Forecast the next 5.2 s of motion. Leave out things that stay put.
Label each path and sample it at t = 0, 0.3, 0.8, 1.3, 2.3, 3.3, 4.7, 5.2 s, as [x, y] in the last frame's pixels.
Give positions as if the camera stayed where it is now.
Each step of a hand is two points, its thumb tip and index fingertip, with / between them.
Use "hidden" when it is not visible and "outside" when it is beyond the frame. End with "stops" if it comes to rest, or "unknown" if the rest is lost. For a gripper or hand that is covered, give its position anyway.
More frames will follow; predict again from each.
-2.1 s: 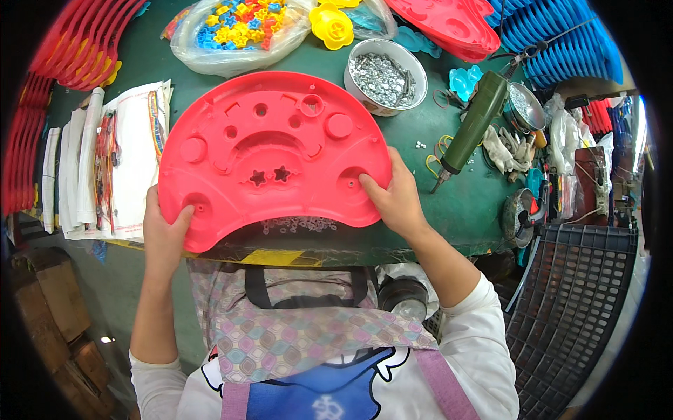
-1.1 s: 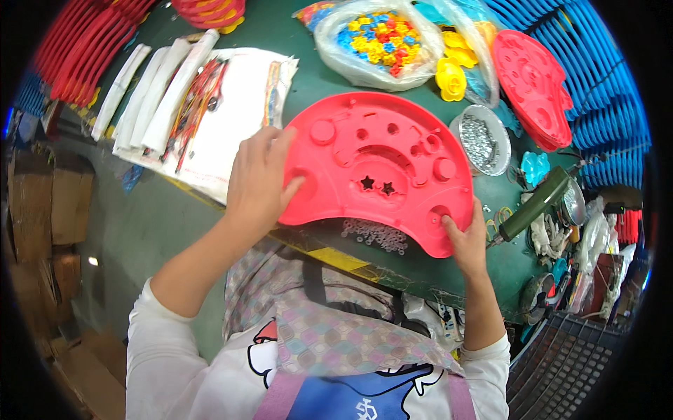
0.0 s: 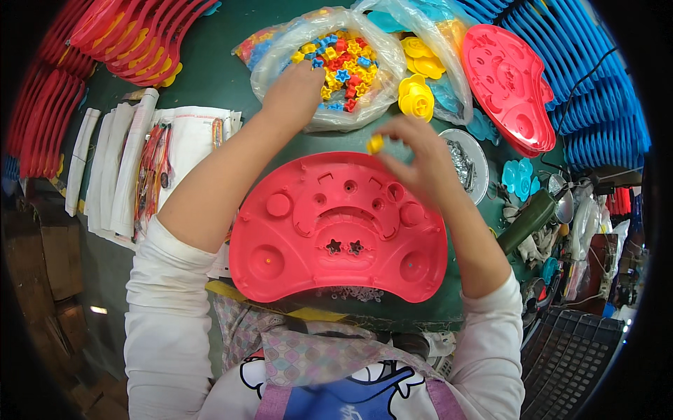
yellow star button: [375, 144] [378, 233] [351, 251] [352, 247] stops
orange circuit board with wires: hidden hidden hidden hidden hidden hidden [176, 205] [138, 208]
small round speaker: hidden hidden hidden hidden hidden hidden [213, 212] [205, 229]
left hand: [312, 96]/[313, 86] [319, 94]/[319, 83] [325, 253]/[327, 242] [328, 253]/[331, 242] [321, 269]/[322, 260] [327, 235]/[328, 227] [171, 210]/[166, 207] [144, 203]/[145, 196]
right hand: [377, 154]/[379, 136] [383, 242]/[380, 223] [357, 254]/[347, 235] [355, 245]/[355, 232] [357, 305]/[351, 294] [355, 303]/[345, 291] [356, 298]/[349, 297] [360, 298]/[348, 297]

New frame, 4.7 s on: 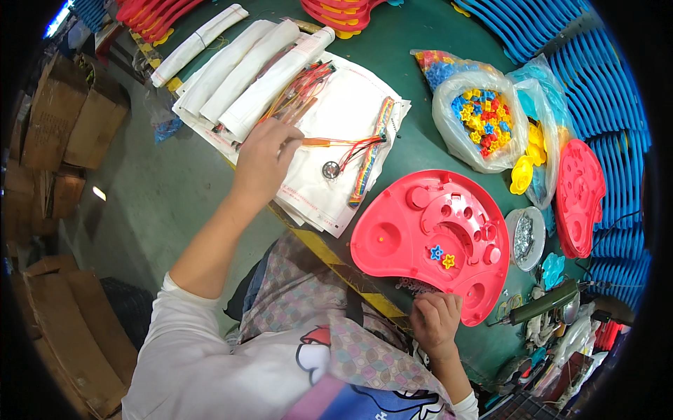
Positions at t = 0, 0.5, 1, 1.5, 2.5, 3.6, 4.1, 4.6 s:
orange circuit board with wires: [313, 142] [310, 119] [449, 194] [444, 242] [442, 257] [450, 261] stops
green electric screwdriver: [545, 301] [545, 301] [545, 301] [545, 301] [549, 303] [519, 346] [522, 317] [522, 317]
small round speaker: [330, 169] [336, 179] [342, 188] [350, 199] [358, 195] stops
left hand: [298, 143]/[296, 137] [312, 119]/[315, 114] [422, 203]/[425, 194] [428, 242]/[437, 233] [425, 254]/[433, 247] [429, 260]/[440, 257] [429, 265]/[439, 260] [430, 266]/[438, 259]
right hand: [415, 304]/[417, 300] [422, 305]/[421, 298] [452, 266]/[456, 259] [445, 262]/[449, 257] [558, 315]/[551, 289] [514, 393]/[548, 309] [522, 364]/[538, 274] [518, 365]/[534, 270]

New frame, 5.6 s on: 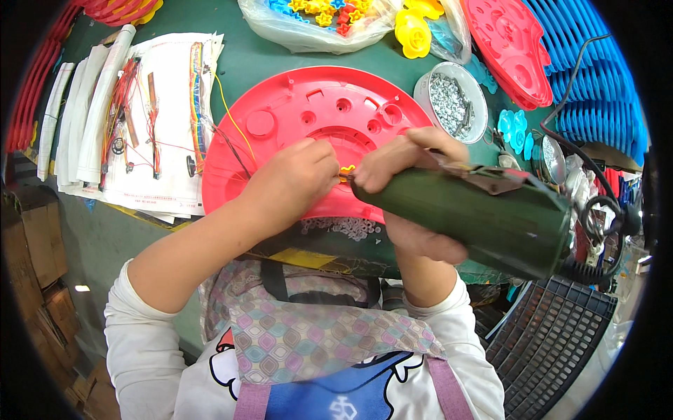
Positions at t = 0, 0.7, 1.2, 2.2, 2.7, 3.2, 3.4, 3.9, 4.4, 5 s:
orange circuit board with wires: [343, 175] [357, 174] [332, 172] [320, 172] [323, 175] stops
green electric screwdriver: [463, 214] [479, 207] [451, 206] [449, 192] [428, 179] [461, 178] [442, 171] [437, 173] [406, 170] [469, 171]
small round speaker: [190, 166] [190, 166] [190, 166] [190, 166] [190, 166] [198, 168] [199, 168] [227, 165] [280, 160] [389, 116]
left hand: [332, 183]/[327, 176] [348, 181]/[346, 175] [310, 182]/[316, 169] [306, 174]/[304, 169] [300, 175]/[305, 162] [181, 166]/[189, 146] [190, 177]/[190, 157] [227, 173]/[221, 152] [260, 169]/[259, 145] [385, 120]/[386, 112]
right hand: [466, 286]/[414, 122] [486, 268]/[430, 126] [456, 263]/[404, 126] [462, 264]/[391, 100] [426, 243]/[347, 106] [522, 246]/[425, 88] [517, 222]/[396, 82] [505, 210]/[390, 98] [474, 170]/[330, 138] [496, 172]/[425, 138]

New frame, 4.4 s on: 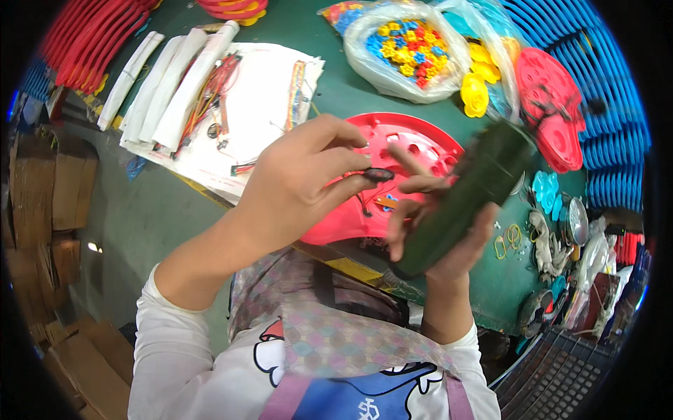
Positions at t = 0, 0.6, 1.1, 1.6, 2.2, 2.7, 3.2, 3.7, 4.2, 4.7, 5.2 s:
green electric screwdriver: [465, 199] [504, 216] [549, 242] [562, 270] [556, 272] [542, 280] [541, 286] [540, 291] [530, 274] [527, 272] [523, 284]
small round speaker: [377, 174] [448, 163] stops
left hand: [355, 179]/[363, 160] [444, 166]/[445, 159] [436, 163]/[441, 158] [432, 163]/[442, 159] [452, 201]/[467, 191] [450, 243]/[453, 233] [439, 249]/[441, 238] [436, 244]/[443, 235] [426, 242]/[434, 237] [432, 249]/[433, 241] [397, 243]/[401, 235]
right hand: [511, 205]/[414, 167] [525, 217]/[473, 186] [573, 249]/[540, 205] [570, 284]/[569, 235] [565, 301]/[565, 237] [554, 323]/[560, 243] [547, 339]/[557, 248] [536, 341]/[544, 245] [524, 316]/[518, 236] [525, 306]/[508, 224] [538, 347]/[533, 229]

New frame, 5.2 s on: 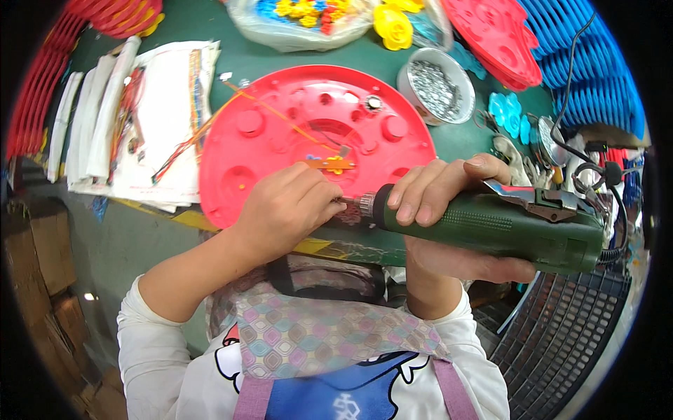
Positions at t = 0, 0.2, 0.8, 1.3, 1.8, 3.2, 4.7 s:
green electric screwdriver: [489, 225] [436, 212] [296, 180] [266, 171] [482, 179] [528, 130] [506, 119]
left hand: [334, 205]/[332, 196] [295, 200]/[287, 192] [230, 183]/[214, 179] [240, 186]/[224, 179] [254, 182]/[238, 175] [416, 117]/[416, 108] [366, 114]/[364, 103]
right hand: [531, 301]/[480, 148] [496, 307]/[400, 123] [341, 271]/[261, 119] [253, 238]/[227, 142] [549, 251]/[474, 93] [534, 122]/[514, 93] [514, 119]/[480, 65]

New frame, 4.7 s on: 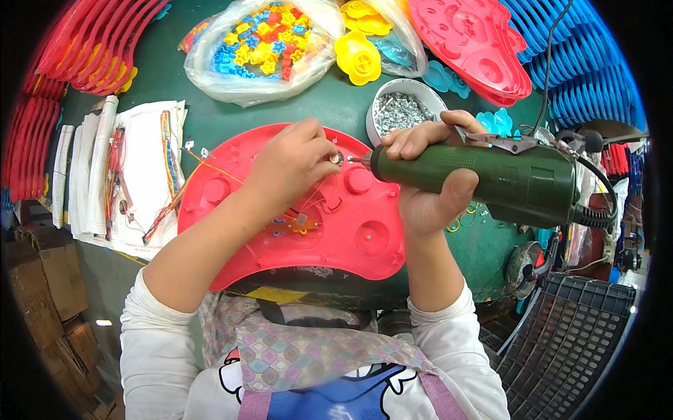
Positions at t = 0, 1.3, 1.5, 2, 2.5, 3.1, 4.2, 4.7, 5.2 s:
green electric screwdriver: [473, 176] [473, 185] [479, 173] [513, 208] [523, 195] [518, 175] [469, 187] [457, 187] [439, 167]
left hand: [333, 165]/[329, 153] [332, 196]/[344, 185] [330, 198]/[343, 189] [342, 190]/[348, 178] [386, 151]/[387, 142] [393, 152]/[398, 142] [320, 189]/[311, 183] [324, 194]/[313, 187] [324, 194]/[313, 187]
right hand: [478, 183]/[446, 105] [478, 204]/[444, 133] [484, 193]/[440, 132] [545, 254]/[509, 151] [553, 239]/[520, 140] [551, 229]/[515, 119] [522, 253]/[453, 117] [504, 243]/[430, 123] [474, 217]/[376, 113]

